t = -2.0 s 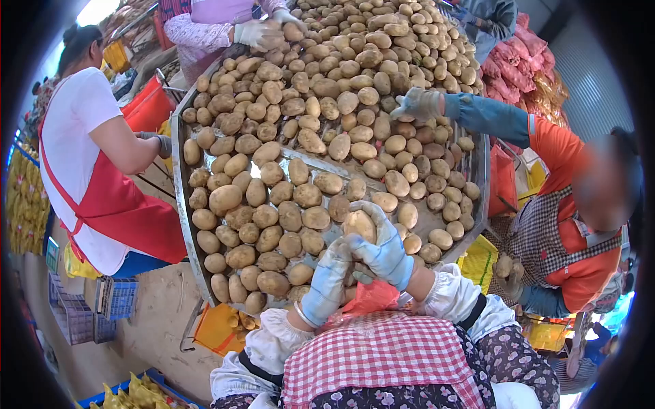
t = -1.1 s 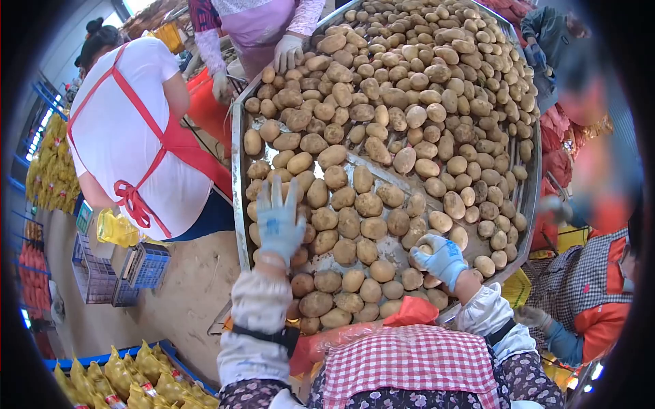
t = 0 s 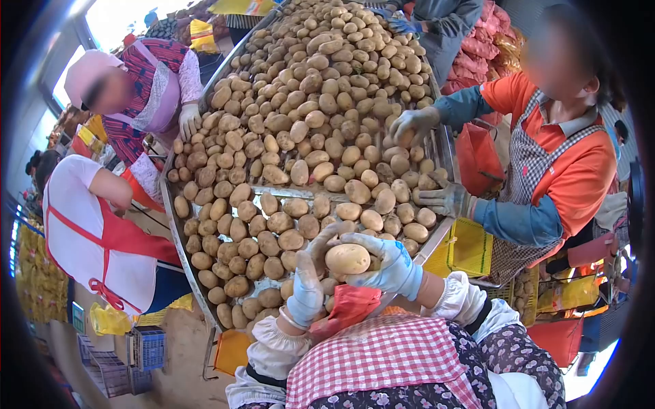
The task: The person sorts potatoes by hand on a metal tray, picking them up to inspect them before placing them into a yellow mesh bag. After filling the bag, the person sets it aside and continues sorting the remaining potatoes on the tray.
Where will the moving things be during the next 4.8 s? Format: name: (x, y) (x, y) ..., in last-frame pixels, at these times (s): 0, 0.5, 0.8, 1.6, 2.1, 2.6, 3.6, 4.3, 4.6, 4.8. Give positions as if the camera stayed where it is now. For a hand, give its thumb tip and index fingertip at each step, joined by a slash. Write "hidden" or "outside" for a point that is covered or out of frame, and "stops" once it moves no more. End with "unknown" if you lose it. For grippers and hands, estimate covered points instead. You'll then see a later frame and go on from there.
smooth oval potato: (348, 259) (385, 249) (388, 234) (411, 240) (392, 253) (390, 260) (397, 245) (387, 249) (391, 256) (392, 257)
large round brown potato: hidden hidden hidden (308, 248) (368, 231) (364, 238) (375, 239) (367, 248) (370, 236) (369, 235)
left hand: (301, 248)/(342, 231) (279, 299)/(262, 285) (319, 280)/(298, 259) (314, 230)/(293, 225) (378, 241)/(352, 212) (356, 227)/(358, 219) (381, 240)/(365, 221) (348, 235)/(354, 227) (331, 240)/(349, 236) (372, 237)/(342, 211)
right hand: (347, 283)/(340, 241) (377, 225)/(360, 232) (399, 228)/(376, 216) (406, 222)/(390, 227) (377, 246)/(361, 223) (376, 250)/(359, 232) (382, 259)/(369, 219) (373, 267)/(358, 228) (384, 239)/(367, 229) (388, 222)/(364, 238)

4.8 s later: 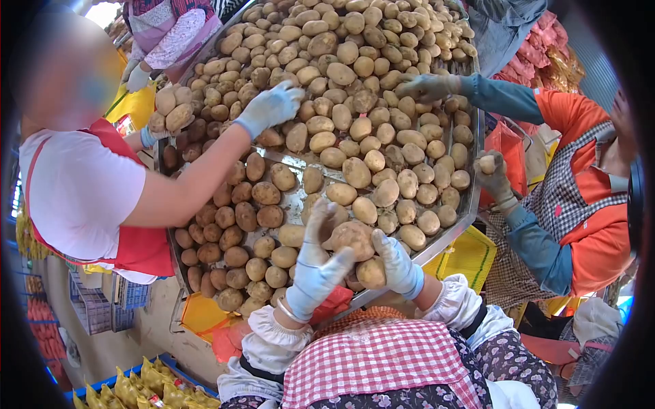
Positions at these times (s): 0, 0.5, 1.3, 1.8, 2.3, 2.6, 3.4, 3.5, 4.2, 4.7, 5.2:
smooth oval potato: (372, 273) (377, 280) (420, 275) (459, 271) hidden hidden hidden hidden hidden hidden hidden
large round brown potato: (351, 240) (352, 249) (411, 237) hidden hidden hidden hidden hidden hidden hidden hidden
brown potato: hidden hidden hidden hidden hidden hidden hidden hidden (324, 249) (317, 268) (320, 288)
left hand: (352, 246)/(324, 204) (370, 262)/(347, 216) (296, 233)/(282, 203) (355, 201)/(345, 165) (359, 197)/(362, 175) (328, 194)/(313, 194) (344, 233)/(339, 212) (348, 234)/(344, 215) (323, 248)/(324, 252) (307, 243)/(324, 254) (315, 263)/(317, 270)
right hand: (377, 231)/(346, 239) (373, 249)/(345, 245) (432, 235)/(397, 252) (474, 256)/(455, 251) (400, 215)/(401, 202) (389, 229)/(381, 204) (428, 292)/(426, 290) (431, 302)/(438, 293) (320, 277)/(344, 267) (387, 304)/(392, 289) (328, 291)/(335, 291)

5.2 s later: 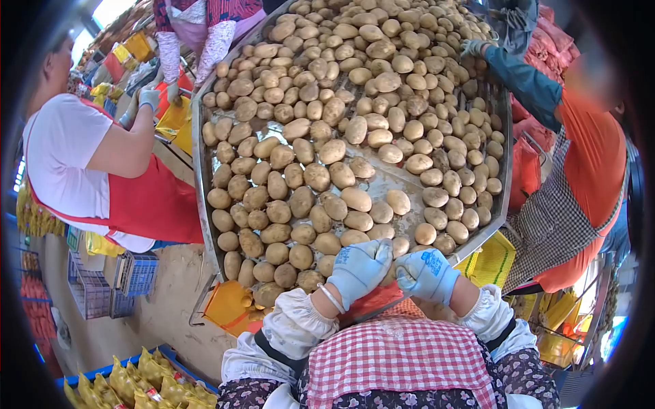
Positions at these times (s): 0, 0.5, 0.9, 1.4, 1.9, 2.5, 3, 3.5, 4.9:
large pale oval potato: hidden hidden hidden (463, 256) (462, 231) (462, 207) (406, 229) hidden hidden
left hand: (388, 246)/(384, 255) (365, 233)/(360, 236) (349, 236)/(346, 221) (283, 262)/(274, 251) (299, 262)/(291, 237) (329, 250)/(315, 220) (301, 273)/(281, 248) (308, 280)/(291, 256) (357, 296)/(345, 282)
right hand: (397, 275)/(401, 276) (370, 264)/(379, 260) (401, 271)/(406, 271) (485, 222)/(446, 226) (469, 251)/(460, 205) (489, 200)/(458, 191) (417, 219)/(420, 192) (334, 263)/(316, 235) (344, 219)/(351, 190)

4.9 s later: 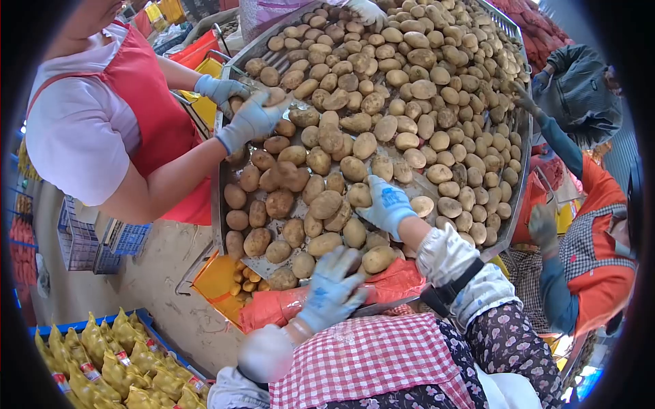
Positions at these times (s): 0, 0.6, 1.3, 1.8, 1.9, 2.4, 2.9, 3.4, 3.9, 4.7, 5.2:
large oblong tan potato: (324, 244) (303, 244) (341, 246) hidden hidden hidden hidden hidden hidden hidden hidden
left hand: (363, 291)/(354, 276) (316, 265)/(285, 212) (352, 267)/(321, 227) (265, 279)/(249, 257) (272, 263)/(252, 234) (348, 306)/(344, 284) (347, 264)/(347, 238) (289, 281)/(283, 266) (306, 282)/(305, 249) (279, 255)/(268, 224) (312, 218)/(302, 182)
right hand: (360, 212)/(371, 186) (379, 292)/(375, 260) (330, 277)/(348, 212) (319, 274)/(315, 232) (327, 268)/(324, 226) (406, 295)/(412, 283) (444, 231)/(453, 221) (405, 231)/(412, 218) (418, 286)/(419, 271) (333, 171)/(346, 150) (372, 185)/(370, 166)

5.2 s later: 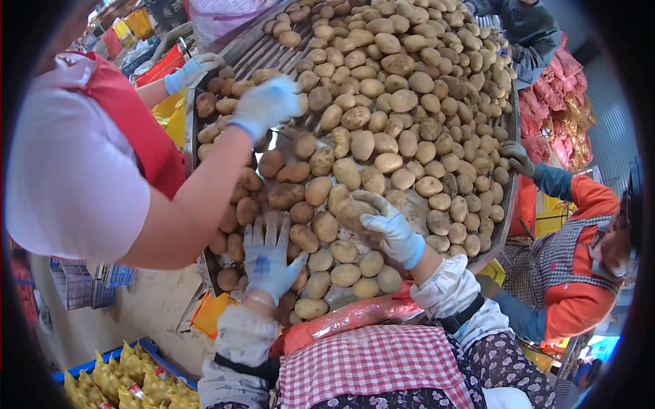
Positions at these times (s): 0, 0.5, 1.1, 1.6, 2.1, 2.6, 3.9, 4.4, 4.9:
large mottled potato: (355, 215) (375, 223) (375, 240) hidden hidden hidden hidden hidden hidden
round brown potato: hidden hidden hidden hidden hidden hidden (273, 257) (379, 254) hidden
left hand: (300, 253)/(285, 218) (329, 270)/(310, 235) (293, 276)/(280, 259) (287, 290)/(278, 260) (289, 233)/(274, 200) (277, 281)/(262, 251) (278, 261)/(271, 244) (307, 281)/(302, 254) (348, 293)/(342, 257)
right hand: (360, 218)/(355, 194) (387, 210)/(357, 216) (384, 232)/(368, 224) (338, 273)/(341, 240) (322, 280)/(320, 260) (335, 288)/(323, 251) (354, 270)/(353, 242) (395, 227)/(359, 241) (428, 235)/(431, 223)

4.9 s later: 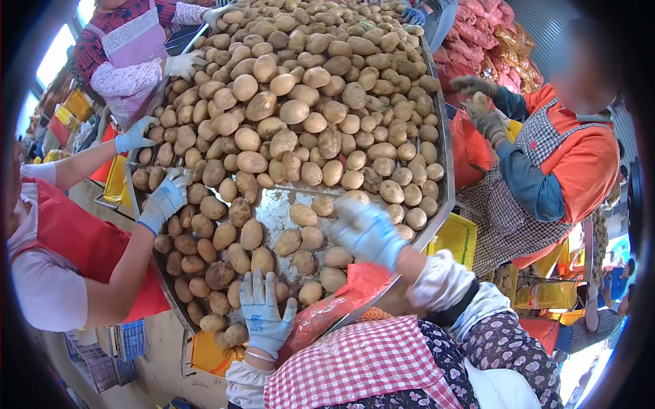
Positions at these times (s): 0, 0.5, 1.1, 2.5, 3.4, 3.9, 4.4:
left hand: (291, 303)/(269, 273) (321, 273)/(307, 236) (292, 280)/(282, 257) (322, 260)/(295, 220) (265, 301)/(235, 276) (285, 204)/(278, 193) (264, 200)/(260, 194)
right hand: (338, 228)/(340, 215) (383, 240)/(384, 205) (355, 214)/(348, 188) (441, 283)/(443, 291) (315, 252)/(305, 228) (325, 180)/(314, 179) (316, 205)/(307, 193)

